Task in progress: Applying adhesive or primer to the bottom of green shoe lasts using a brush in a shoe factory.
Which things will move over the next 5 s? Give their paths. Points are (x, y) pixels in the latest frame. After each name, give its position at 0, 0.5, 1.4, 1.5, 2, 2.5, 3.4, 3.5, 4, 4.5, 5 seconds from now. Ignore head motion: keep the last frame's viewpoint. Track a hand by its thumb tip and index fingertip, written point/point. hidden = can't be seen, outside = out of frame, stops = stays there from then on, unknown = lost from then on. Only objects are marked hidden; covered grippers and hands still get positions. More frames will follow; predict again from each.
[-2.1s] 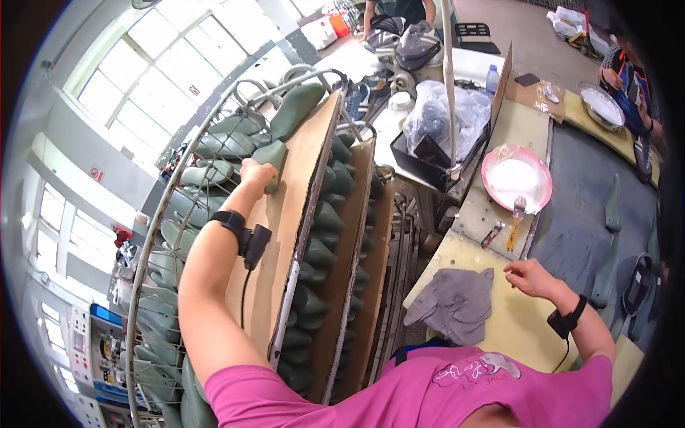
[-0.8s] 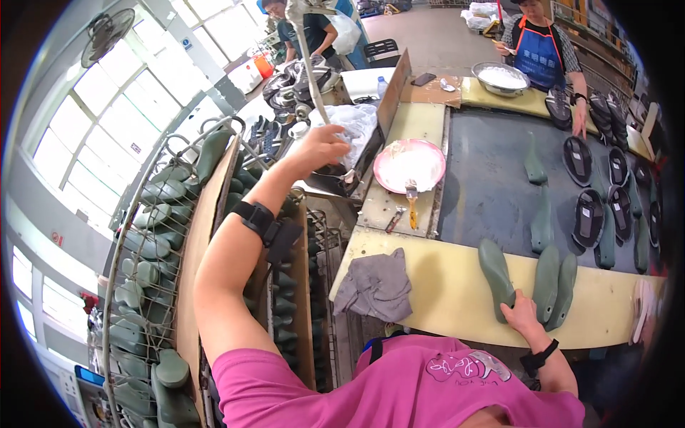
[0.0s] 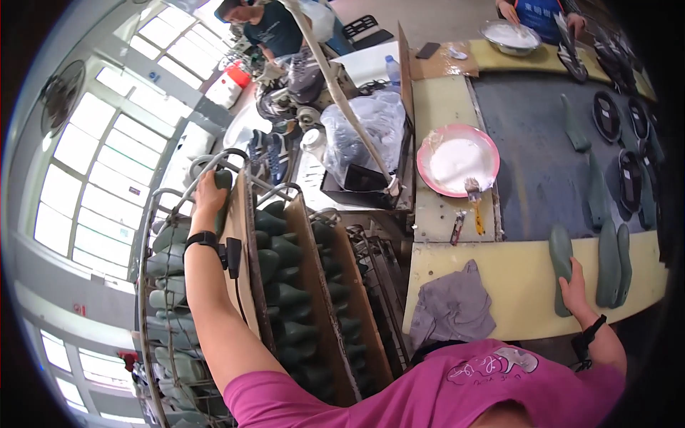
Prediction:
green shoe last: (561, 267) (559, 263) (604, 271) (606, 273) (614, 256) stops
green shoe last: (222, 193) (192, 239) (520, 302) (535, 298) (551, 278) (538, 282) (520, 282) (520, 279) (567, 290) (587, 232) (553, 141)
yellow-handled glue brush: (475, 205) (475, 205) (475, 205) (475, 205) (475, 205) (472, 203) (501, 174) (509, 178) (589, 234) (595, 233) (575, 256)
left hand: (223, 189)/(215, 171) (192, 208)/(184, 200) (488, 278)/(481, 262) (511, 267)/(504, 255) (565, 297)/(554, 277) (548, 301)/(541, 269) (523, 293)/(515, 266) (522, 290)/(512, 267) (539, 293)/(534, 273) (553, 237)/(545, 226) (537, 147)/(526, 138)
right hand: (565, 282)/(573, 258) (561, 280)/(571, 256) (605, 282)/(607, 261) (607, 280)/(608, 260) (569, 249)/(562, 238) (474, 218)/(472, 215) (495, 170)/(494, 178) (503, 174)/(501, 181) (584, 236)/(578, 238) (581, 250)/(582, 242) (565, 284)/(565, 269)

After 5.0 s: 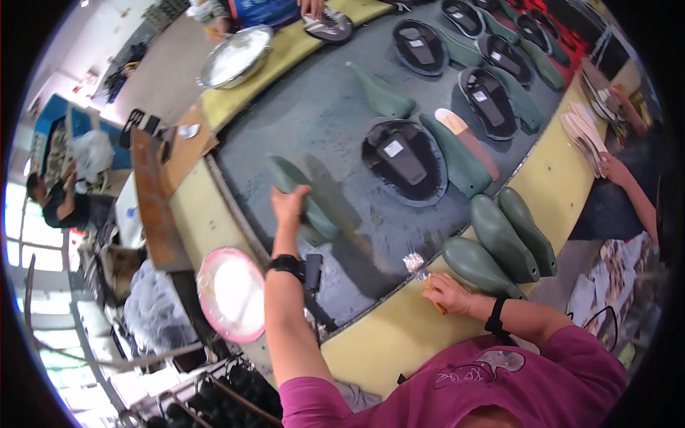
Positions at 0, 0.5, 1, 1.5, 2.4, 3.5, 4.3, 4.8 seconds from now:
green shoe last: (479, 267) (479, 267) (479, 267) (482, 283) (434, 302) (394, 214) stops
green shoe last: (305, 200) (303, 163) (321, 160) stops
yellow-handled glue brush: (425, 281) (426, 279) (437, 285) (527, 236) (481, 248) (413, 321) (271, 315) (264, 333)
left hand: (309, 186)/(294, 181) (308, 199)/(295, 189) (411, 294)/(404, 282) (474, 278)/(445, 253) (427, 301)/(420, 269) (342, 370)/(321, 367) (325, 359)/(299, 361) (321, 371)/(295, 375)
right hand: (435, 300)/(423, 293) (432, 304)/(421, 296) (438, 298)/(434, 291) (511, 246)/(509, 237) (474, 245)/(468, 249) (416, 311)/(409, 305) (294, 306)/(274, 309) (324, 364)/(299, 359)

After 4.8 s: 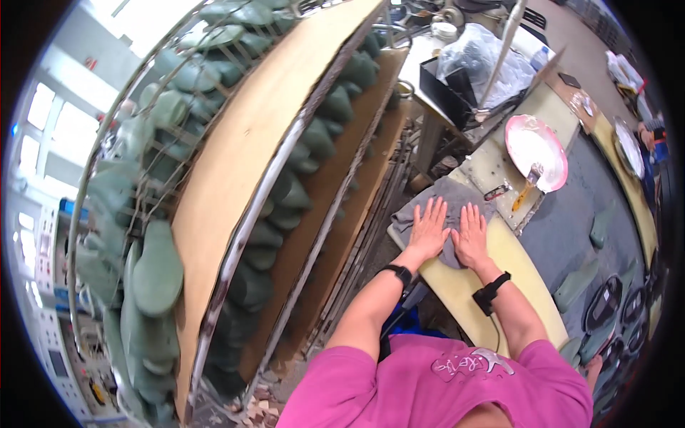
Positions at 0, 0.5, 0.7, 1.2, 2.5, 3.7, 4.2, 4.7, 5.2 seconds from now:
green shoe last: (150, 326) (150, 326) (150, 326) (154, 303) (538, 316) stops
green shoe last: (158, 267) (158, 267) (158, 267) (149, 260) (535, 354) hidden hidden (530, 369) (549, 351)
green shoe last: hidden hidden hidden hidden hidden (154, 313) (288, 328) (517, 317) (527, 317)
green shoe last: hidden hidden hidden hidden hidden (142, 378) (124, 361) (500, 352) (503, 271)
left hand: (449, 230)/(445, 203) (347, 315)/(343, 297) (134, 314)/(117, 300) (152, 291)/(147, 273) (519, 329)/(509, 328) (159, 353)/(142, 329) (107, 352)/(87, 324) (414, 324)/(404, 288) (462, 287)/(456, 268)
right hand: (457, 233)/(467, 208) (435, 265)/(434, 237) (313, 294)/(285, 276) (174, 262)/(168, 238) (548, 324)/(558, 310) (171, 327)/(159, 300) (407, 259)/(377, 211) (540, 267)/(535, 263) (526, 344)/(544, 326)

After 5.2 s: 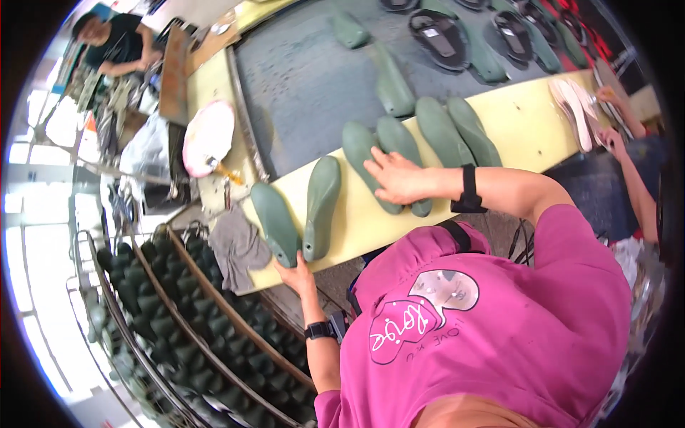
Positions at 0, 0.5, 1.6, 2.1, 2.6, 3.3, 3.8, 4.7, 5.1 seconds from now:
green shoe last: (368, 164) (387, 170) (413, 155) stops
green shoe last: (404, 158) (412, 152) (445, 151) stops
green shoe last: (321, 205) (321, 205) (342, 194) (336, 181) (379, 181) stops
green shoe last: (275, 221) (280, 220) (292, 204) (351, 219) (333, 218) stops
green shoe last: outside outside outside outside outside outside outside (195, 291) (297, 224)
green shoe last: outside outside outside outside outside outside outside (237, 380) (267, 265)
left hand: (297, 251)/(279, 253) (308, 247)/(281, 246) (321, 226)/(297, 225) (329, 199)/(302, 194) (326, 277)/(304, 263) outside outside (174, 405)/(172, 395) (232, 242)/(228, 238)
right hand: (381, 192)/(370, 161) (409, 191)/(392, 164) (351, 206)/(351, 173) (347, 179)/(338, 161) (251, 303)/(232, 297) outside outside (137, 279)/(137, 254) (261, 193)/(265, 182)

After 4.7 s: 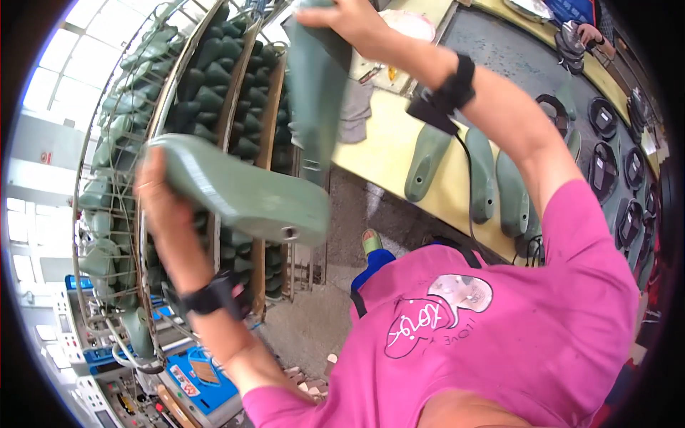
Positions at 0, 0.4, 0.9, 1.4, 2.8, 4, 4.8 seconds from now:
green shoe last: (427, 160) (427, 160) (448, 167) (455, 147) stops
green shoe last: (318, 86) (407, 139) (414, 147) (414, 147) (414, 147) (408, 129) (469, 112)
green shoe last: (238, 193) (358, 139) (380, 137) (379, 132) (481, 69) (519, 57) (519, 57)
yellow-handled glue brush: (384, 60) (384, 60) (384, 60) (386, 64) (497, 151) (494, 141) (509, 144)
left hand: (153, 153)/(161, 147) (345, 102)/(340, 97) (388, 161)/(384, 135) (366, 160)/(364, 141) (478, 78)/(475, 73) (395, 140)/(393, 120) (447, 127)/(457, 123)
right hand: (298, 24)/(308, 17) (405, 96)/(410, 94) (439, 167)/(437, 150) (389, 82)/(385, 78) (477, 172)/(485, 166) (477, 160)/(485, 150) (505, 145)/(498, 149)

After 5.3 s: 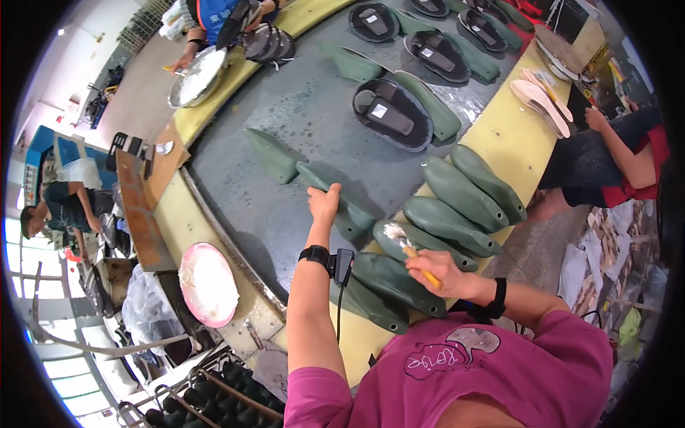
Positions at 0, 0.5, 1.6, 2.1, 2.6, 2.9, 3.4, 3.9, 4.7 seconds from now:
green shoe last: (397, 282) (397, 282) (397, 282) (397, 282) (397, 282) (397, 282) (397, 282) (397, 282) (358, 294)
green shoe last: (369, 304) (363, 294) (344, 349) (329, 324) (331, 336) (315, 332) (259, 259) (211, 199) (232, 212)
green shoe last: (337, 200) (351, 188) stops
yellow-handled glue brush: (412, 255) (400, 262) (382, 255) (346, 267) (370, 280) (387, 270) (398, 277) (402, 286) (394, 240)
left hand: (336, 187)/(318, 189) (370, 282)/(336, 273) (352, 327)/(334, 303) (337, 307)/(316, 295) (336, 310)/(316, 301) (360, 319)/(330, 310) (306, 250)/(277, 244) (244, 199)/(232, 190) (363, 295)/(336, 278)
right hand: (413, 271)/(413, 265) (410, 287)/(405, 273) (377, 253)/(377, 259) (350, 271)/(346, 273) (383, 301)/(375, 291) (405, 292)/(389, 285) (414, 297)/(399, 292) (413, 310)/(400, 302) (395, 239)/(390, 246)

